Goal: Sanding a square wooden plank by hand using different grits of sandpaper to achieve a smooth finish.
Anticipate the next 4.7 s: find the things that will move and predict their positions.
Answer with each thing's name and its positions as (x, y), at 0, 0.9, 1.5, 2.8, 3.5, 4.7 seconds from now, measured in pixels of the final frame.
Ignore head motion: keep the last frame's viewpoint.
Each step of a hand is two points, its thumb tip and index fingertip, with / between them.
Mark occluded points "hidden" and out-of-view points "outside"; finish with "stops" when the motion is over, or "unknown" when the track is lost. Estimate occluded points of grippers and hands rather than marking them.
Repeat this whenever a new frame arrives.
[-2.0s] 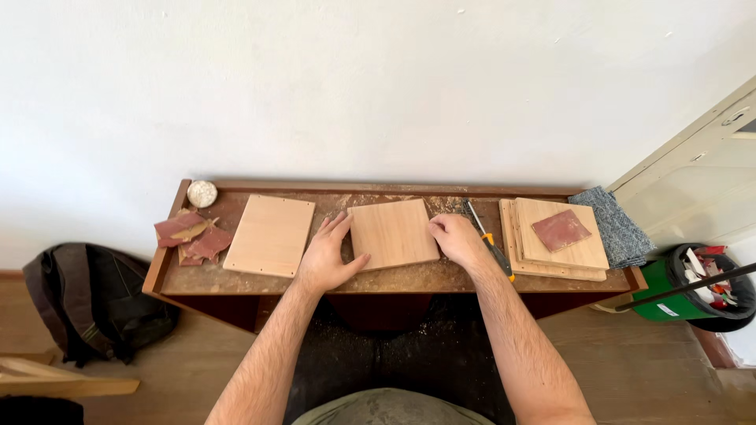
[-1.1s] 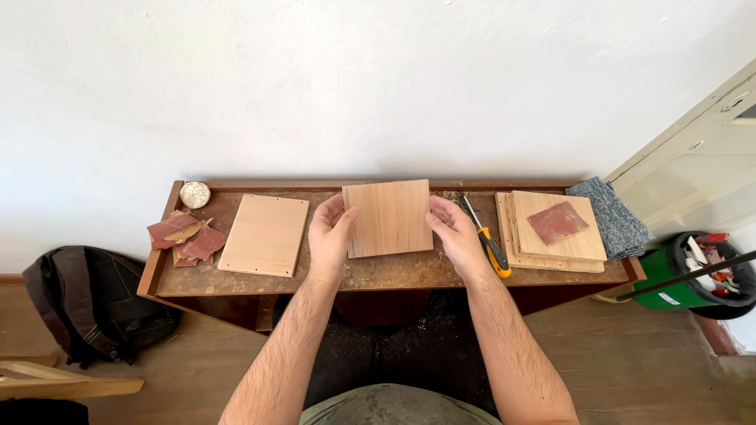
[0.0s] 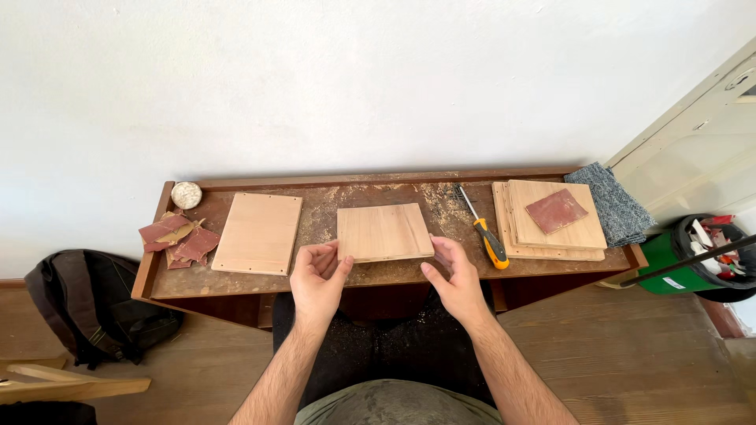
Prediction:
reddish sandpaper sheet: (555, 211) (555, 211) (556, 212) (412, 248) (420, 245) (410, 251)
left hand: (353, 260)/(331, 254) (368, 248)/(350, 234) (351, 270)/(350, 202) (368, 280)/(346, 217) stops
right hand: (424, 266)/(434, 239) (429, 260)/(437, 233) (546, 215)/(581, 203) (402, 263)/(398, 258) (399, 258)/(396, 248) (389, 268)/(386, 259)

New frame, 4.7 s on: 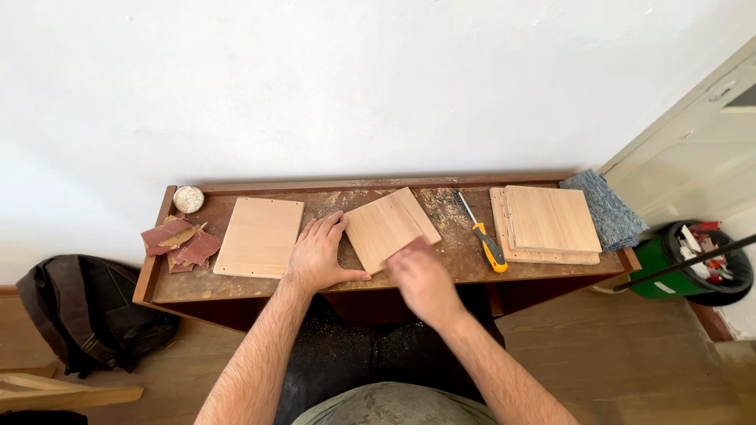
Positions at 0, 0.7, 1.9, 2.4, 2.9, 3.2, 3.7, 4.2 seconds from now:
reddish sandpaper sheet: (410, 255) (433, 238) (397, 225) (405, 197) (405, 196) (383, 203) (362, 208) (364, 206)
right hand: (389, 272)/(385, 263) (411, 251)/(409, 243) (379, 242)/(377, 234) (379, 211)/(381, 213) (380, 209)/(384, 210) (364, 220)/(366, 217) (348, 224)/(349, 223) (347, 226)/(346, 225)

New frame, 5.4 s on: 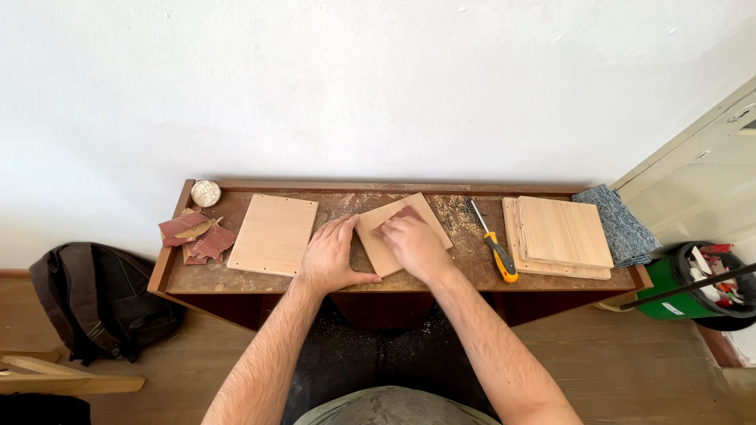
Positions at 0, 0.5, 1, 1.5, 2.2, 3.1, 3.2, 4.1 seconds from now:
reddish sandpaper sheet: (400, 222) (390, 214) (398, 210) (392, 219) (398, 223) (392, 242) (418, 224) (410, 239)
right hand: (382, 238)/(379, 232) (371, 228)/(369, 224) (382, 222)/(380, 221) (375, 234)/(369, 233) (373, 240)/(375, 239) (375, 261)/(375, 256) (398, 234)/(400, 228) (394, 255)/(389, 251)

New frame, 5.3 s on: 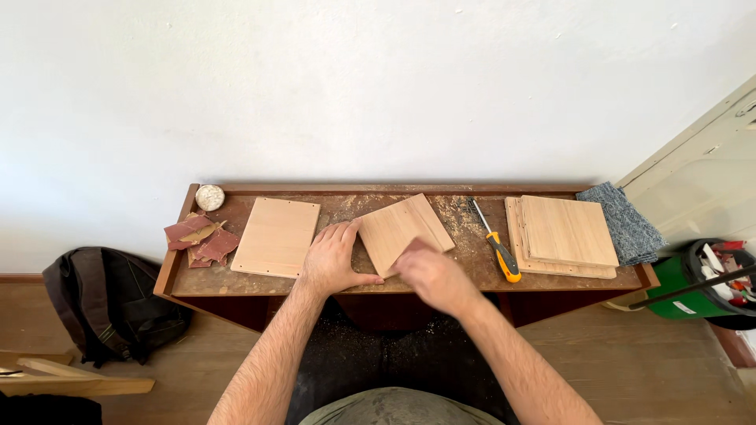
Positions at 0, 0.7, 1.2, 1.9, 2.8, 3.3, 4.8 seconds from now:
reddish sandpaper sheet: (415, 254) (421, 253) (450, 247) (428, 258) (410, 258) (400, 259) (412, 217)
left hand: (380, 284)/(359, 222) (381, 284)/(360, 222) (381, 285)/(360, 223) (380, 284)/(358, 223) (380, 284)/(360, 224) (371, 259)/(363, 228) (371, 256)/(363, 229)
right hand: (398, 276)/(396, 273) (402, 271)/(401, 268) (429, 260)/(429, 250) (415, 276)/(411, 267) (396, 280)/(392, 274) (379, 284)/(376, 277) (390, 229)/(388, 223)

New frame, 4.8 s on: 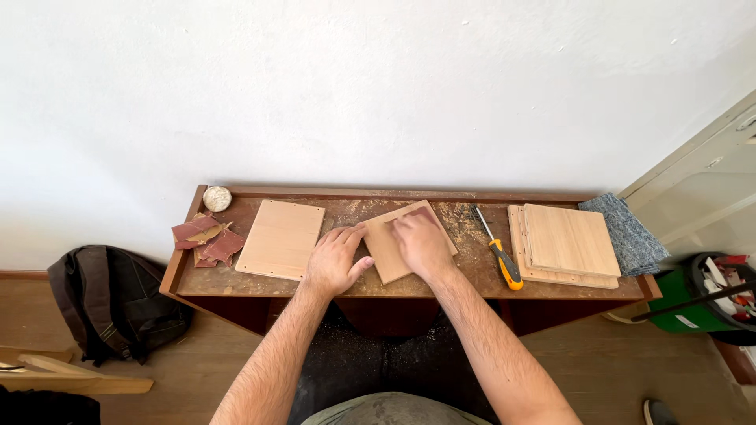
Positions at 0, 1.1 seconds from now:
left hand: (374, 259)/(367, 233) (383, 284)/(365, 236)

